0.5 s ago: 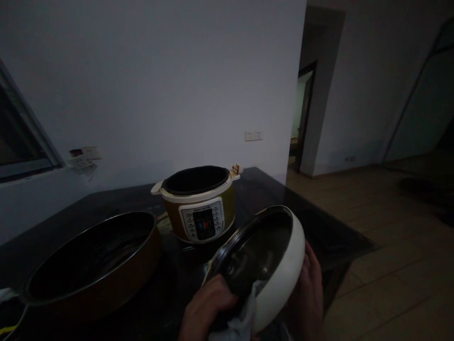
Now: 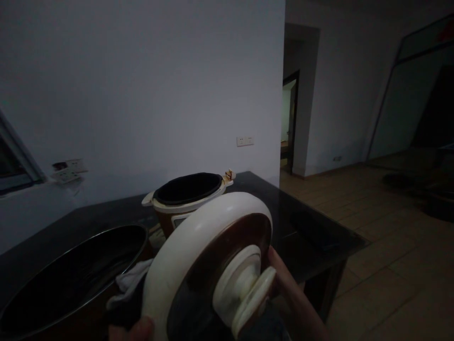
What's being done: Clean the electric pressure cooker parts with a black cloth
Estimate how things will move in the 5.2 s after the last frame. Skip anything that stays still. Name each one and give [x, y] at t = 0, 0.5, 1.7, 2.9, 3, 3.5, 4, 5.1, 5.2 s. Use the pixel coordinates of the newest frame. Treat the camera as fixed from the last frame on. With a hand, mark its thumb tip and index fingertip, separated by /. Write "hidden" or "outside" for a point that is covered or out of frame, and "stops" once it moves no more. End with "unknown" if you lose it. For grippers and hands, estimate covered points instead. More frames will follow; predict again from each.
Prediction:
white and brown pressure cooker lid: [209, 273] [219, 253] [222, 242] [224, 236] [224, 236] [222, 237] [222, 237] [223, 242] [223, 243]
black cloth with grey backing: [184, 282] [154, 258] [146, 257] [173, 322] [170, 320] [188, 318] outside [188, 263] [181, 246]
right hand: [269, 245]/[257, 239] [274, 235]/[266, 230] [261, 231]/[259, 238] [263, 231]/[259, 240] [263, 231]/[259, 241] [262, 231]/[258, 239] stops

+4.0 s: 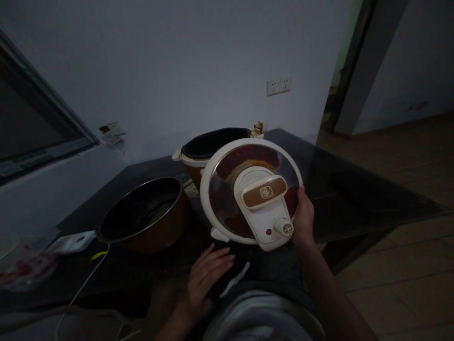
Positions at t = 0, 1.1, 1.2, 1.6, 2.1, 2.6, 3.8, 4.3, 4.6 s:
black cloth with grey backing: [227, 272] [221, 209] [213, 195] [212, 193] [217, 196] [211, 157] [216, 149] [215, 187] [219, 170]
left hand: [220, 279]/[229, 259] [216, 227]/[230, 201] [215, 210]/[221, 186] [220, 211]/[220, 186] [223, 215]/[231, 187] [216, 166]/[217, 143] [223, 162]/[228, 138] [213, 207]/[230, 182] [217, 185]/[229, 162]

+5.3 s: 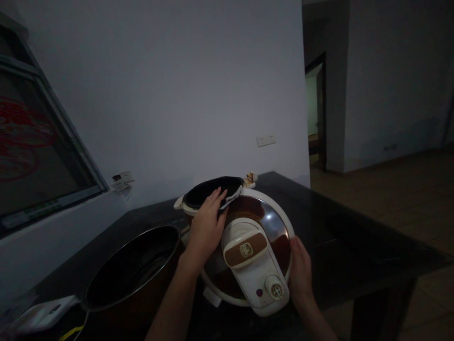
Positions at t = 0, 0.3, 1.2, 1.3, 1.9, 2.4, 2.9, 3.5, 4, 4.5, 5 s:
black cloth with grey backing: [225, 194] [248, 194] [229, 216] [227, 226] [248, 219] [258, 227] [226, 248] [237, 225] [270, 233] [262, 239] [224, 279]
left hand: [225, 206]/[228, 191] [251, 201]/[257, 185] [221, 233]/[236, 212] [219, 245]/[234, 223] [249, 232]/[259, 218] [259, 238]/[271, 225] [220, 266]/[225, 243] [234, 226]/[239, 228] [275, 238]/[271, 235] [283, 286]/[279, 275] [235, 313]/[236, 294]

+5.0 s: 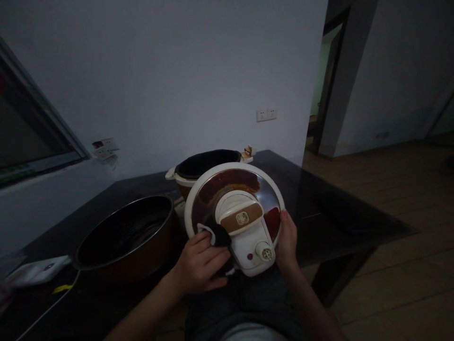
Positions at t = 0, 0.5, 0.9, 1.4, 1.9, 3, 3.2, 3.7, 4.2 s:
black cloth with grey backing: [219, 244] [211, 208] [213, 245] [222, 223] [250, 266] [210, 306] [219, 305] [209, 290] [201, 245]
left hand: [229, 273]/[230, 258] [206, 210]/[208, 197] [216, 254]/[210, 236] [225, 232]/[213, 211] [242, 283]/[239, 255] [210, 317]/[214, 291] [217, 305]/[222, 288] [200, 286]/[200, 269] [187, 238]/[186, 234]

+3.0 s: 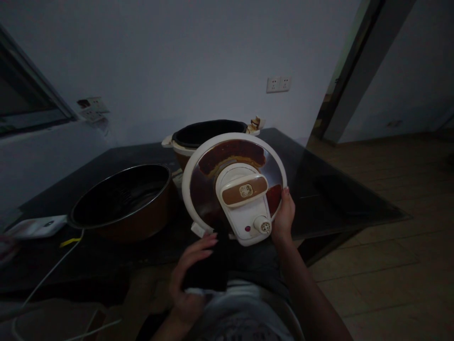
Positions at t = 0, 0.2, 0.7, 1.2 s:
black cloth with grey backing: [207, 268] [215, 267] [206, 254] [199, 214]
left hand: [207, 277]/[211, 256] [213, 266]/[219, 253] [198, 250]/[197, 236] [185, 207]/[184, 203]

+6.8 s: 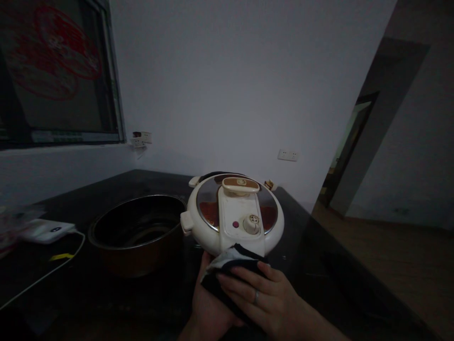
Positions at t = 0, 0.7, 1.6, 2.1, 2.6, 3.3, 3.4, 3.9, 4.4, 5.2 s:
black cloth with grey backing: [231, 268] [264, 234] [235, 229] [254, 261] [284, 223] [264, 273] [258, 287] [254, 291] [281, 240] [255, 175]
left hand: [219, 258]/[238, 259] [237, 272]/[255, 258] [258, 255]/[262, 239] [222, 256]/[249, 247] [226, 259]/[241, 242] [234, 266]/[241, 237] [234, 265]/[244, 236] [222, 251]/[250, 244] [216, 251]/[233, 233] [219, 250]/[238, 238]
right hand: [241, 308]/[222, 289] [258, 253]/[265, 222] [222, 248]/[223, 220] [245, 287]/[246, 260] [286, 237]/[287, 218] [253, 298]/[269, 269] [244, 312]/[264, 283] [241, 304]/[264, 278] [274, 251]/[285, 232] [255, 174]/[249, 177]

